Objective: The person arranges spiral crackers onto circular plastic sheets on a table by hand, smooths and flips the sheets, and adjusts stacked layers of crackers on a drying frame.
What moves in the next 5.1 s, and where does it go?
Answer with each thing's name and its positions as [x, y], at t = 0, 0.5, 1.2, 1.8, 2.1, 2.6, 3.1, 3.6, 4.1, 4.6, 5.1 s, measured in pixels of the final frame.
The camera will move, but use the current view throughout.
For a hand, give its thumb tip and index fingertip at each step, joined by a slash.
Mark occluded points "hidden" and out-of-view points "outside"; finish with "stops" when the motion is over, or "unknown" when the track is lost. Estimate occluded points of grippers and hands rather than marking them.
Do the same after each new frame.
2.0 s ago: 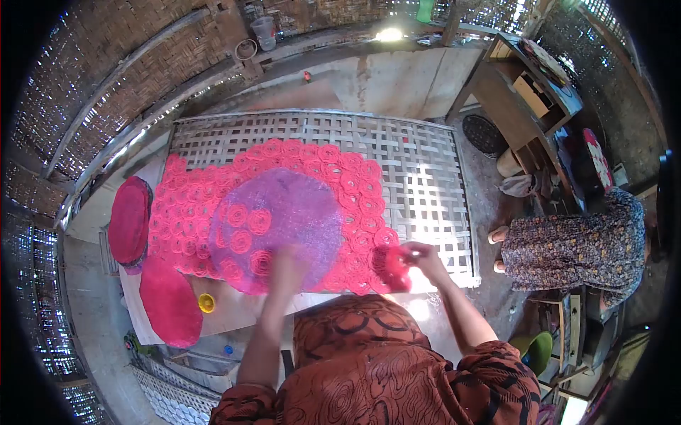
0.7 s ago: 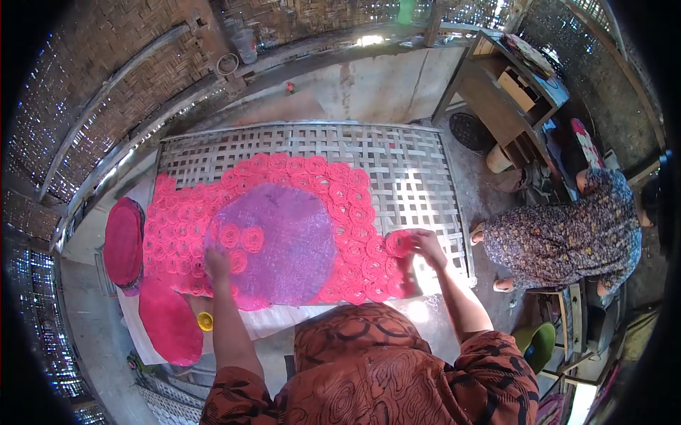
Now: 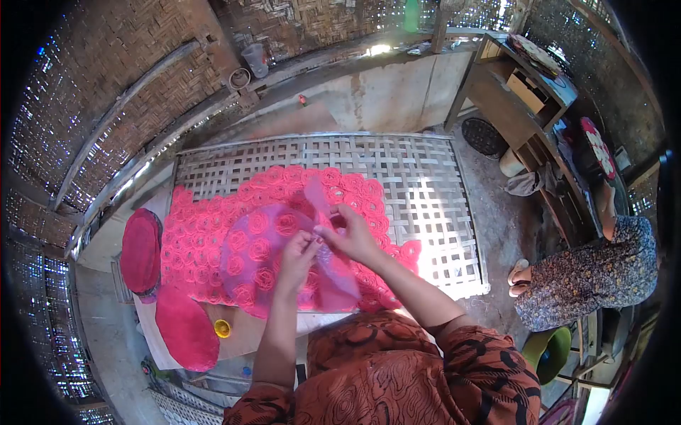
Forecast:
round purple plastic sheet: [328, 242] [311, 254] [330, 248] [323, 258] [341, 258] [290, 263] [168, 298] [184, 311] stops
pink spiral cracker: [325, 223] [401, 224] hidden hidden hidden hidden hidden hidden hidden hidden hidden
pink spiral cracker: [273, 275] [302, 280] [381, 248] [399, 226] [398, 226] [398, 226] hidden hidden hidden hidden hidden
pink spiral cracker: [277, 251] [315, 257] [342, 243] [330, 265] [359, 256] [396, 201] hidden hidden hidden hidden hidden
left hand: [317, 242]/[315, 241] [281, 262]/[281, 260] [320, 272]/[319, 262] [313, 278]/[313, 273] [337, 270]/[346, 263] [239, 274]/[243, 263] [158, 342]/[160, 334] [209, 301]/[205, 295] [277, 263]/[269, 256] [274, 259]/[269, 256] [279, 261]/[275, 257]
right hand: [325, 227]/[328, 213] [401, 218]/[396, 221] [399, 233]/[395, 233] [405, 218]/[404, 210] [364, 258]/[361, 255] [401, 196]/[397, 192] [326, 232]/[322, 226] [301, 243]/[303, 240] [394, 181]/[400, 167] [320, 209]/[318, 202] [278, 226]/[278, 218]

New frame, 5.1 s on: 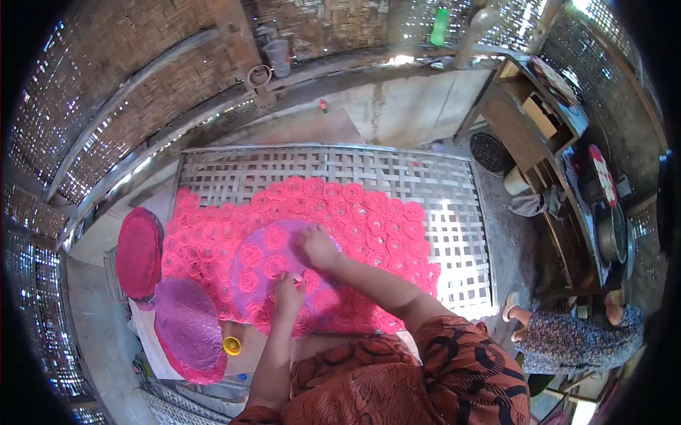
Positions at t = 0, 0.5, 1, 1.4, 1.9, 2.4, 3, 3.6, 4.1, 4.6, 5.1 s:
pink spiral cracker: [304, 240] [439, 248] hidden hidden hidden hidden hidden hidden hidden hidden hidden
left hand: [302, 283]/[297, 279] [336, 288]/[334, 284] [401, 280]/[397, 276] [427, 296]/[430, 286] [304, 318]/[299, 309] [299, 320]/[290, 310] [298, 319]/[291, 314] [299, 320]/[294, 316] [322, 331]/[317, 328] [370, 312]/[367, 305] [411, 317]/[416, 301]
right hand: [303, 247]/[302, 238] [440, 248]/[443, 233] [447, 253]/[447, 242] [442, 264]/[434, 265] [443, 231]/[445, 221] [326, 315]/[323, 303] [370, 264]/[371, 255] [423, 230]/[423, 226] [449, 211]/[447, 209] [429, 244]/[425, 244] [459, 299]/[456, 293]

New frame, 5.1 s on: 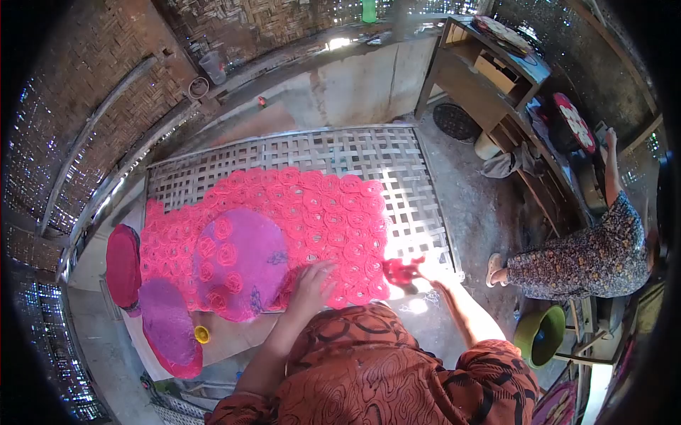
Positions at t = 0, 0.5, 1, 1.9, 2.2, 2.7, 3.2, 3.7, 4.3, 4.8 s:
pink spiral cracker: [234, 282] [234, 282] [234, 282] [234, 282] [234, 282] [234, 282] [234, 282] [234, 282] [237, 270] [395, 258]
pink spiral cracker: [217, 299] [217, 299] [217, 299] [217, 299] [217, 299] [217, 299] [217, 299] [211, 300] [217, 298] [195, 288]
left hand: [335, 284]/[336, 266] [308, 292]/[307, 278] [278, 305]/[275, 294] [278, 300]/[276, 289] [271, 307]/[268, 297] [271, 306]/[269, 296] [256, 309]/[254, 300] [211, 304]/[206, 297] [205, 299]/[205, 297] [180, 286]/[181, 281]
right hand: [406, 266]/[402, 260] [393, 215]/[393, 211] [380, 194]/[379, 188] [373, 186]/[370, 179] [379, 179]/[380, 175] [375, 175]/[373, 174] [377, 183]/[378, 179] [237, 281]/[235, 277] [234, 264]/[233, 266] [387, 256]/[395, 238]

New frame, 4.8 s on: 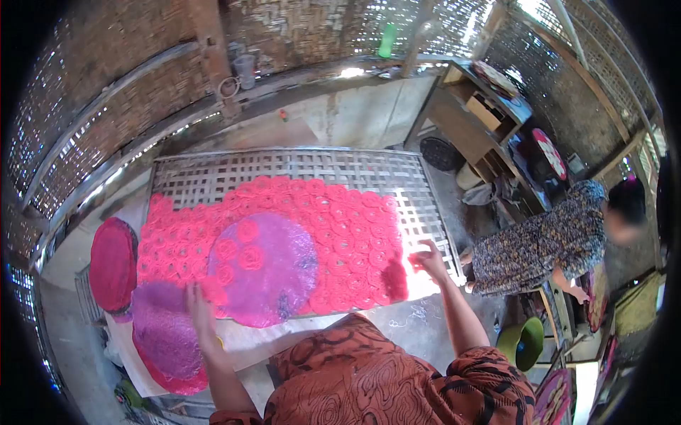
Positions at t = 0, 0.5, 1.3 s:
pink spiral cracker: [213, 291] [383, 283] hidden
left hand: [201, 287]/[199, 283] [371, 269]/[372, 267] [251, 263]/[248, 257]
right hand: [415, 256]/[419, 242] [397, 270]/[392, 263] [382, 229]/[380, 219]

